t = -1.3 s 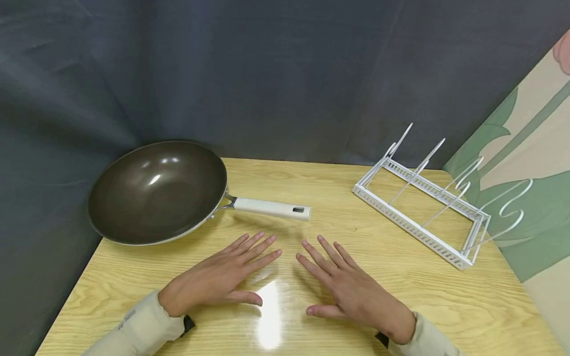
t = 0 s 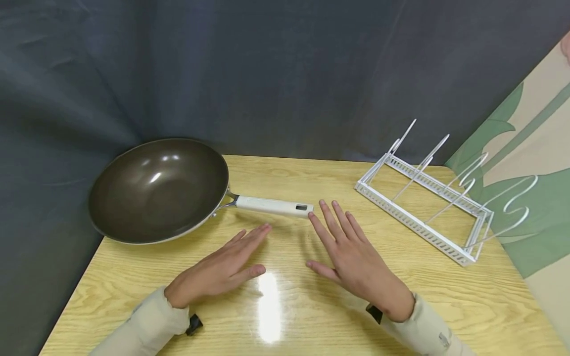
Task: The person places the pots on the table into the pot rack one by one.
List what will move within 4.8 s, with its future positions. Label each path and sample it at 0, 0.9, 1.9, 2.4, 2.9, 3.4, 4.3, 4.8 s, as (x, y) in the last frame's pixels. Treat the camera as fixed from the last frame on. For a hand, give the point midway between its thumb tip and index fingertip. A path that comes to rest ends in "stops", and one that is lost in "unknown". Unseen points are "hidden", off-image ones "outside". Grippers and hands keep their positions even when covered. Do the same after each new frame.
left hand: (272, 248) (271, 225) (257, 208) (256, 200) (260, 198) (254, 192) stops
right hand: (315, 239) (305, 219) (298, 211) (296, 212) (290, 216) (286, 221) (289, 234) (285, 240)

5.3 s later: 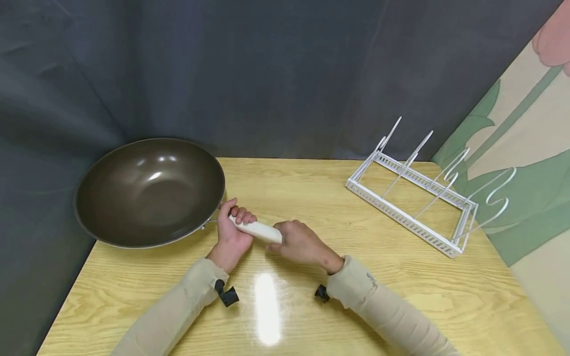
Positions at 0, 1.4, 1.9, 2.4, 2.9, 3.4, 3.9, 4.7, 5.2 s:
white wok with dark interior and white handle: (153, 193) (140, 163) (138, 144) (137, 123) (145, 104) (165, 87) (193, 73) (252, 69) (295, 68)
left hand: (240, 207) (235, 206) (237, 199) (242, 194) (252, 196) (267, 194) (283, 190) (309, 188) (334, 187)
right hand: (275, 245) (264, 251) (264, 248) (264, 247) (268, 252) (275, 253) (284, 251) (296, 253) (312, 250)

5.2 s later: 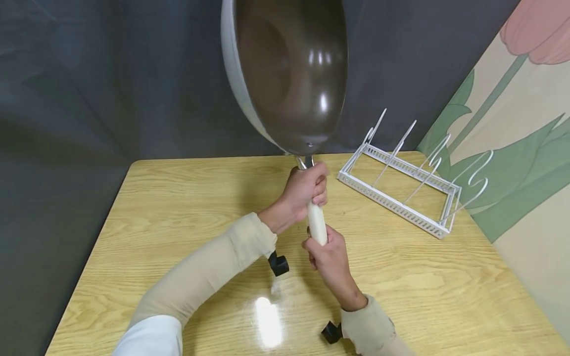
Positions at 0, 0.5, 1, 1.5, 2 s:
white wok with dark interior and white handle: (286, 65) (320, 66) (342, 68) (369, 72) (392, 77)
left hand: (328, 177) (349, 177) (363, 178) (374, 180) (383, 183)
right hand: (311, 240) (321, 239) (332, 239) (338, 241) (344, 241)

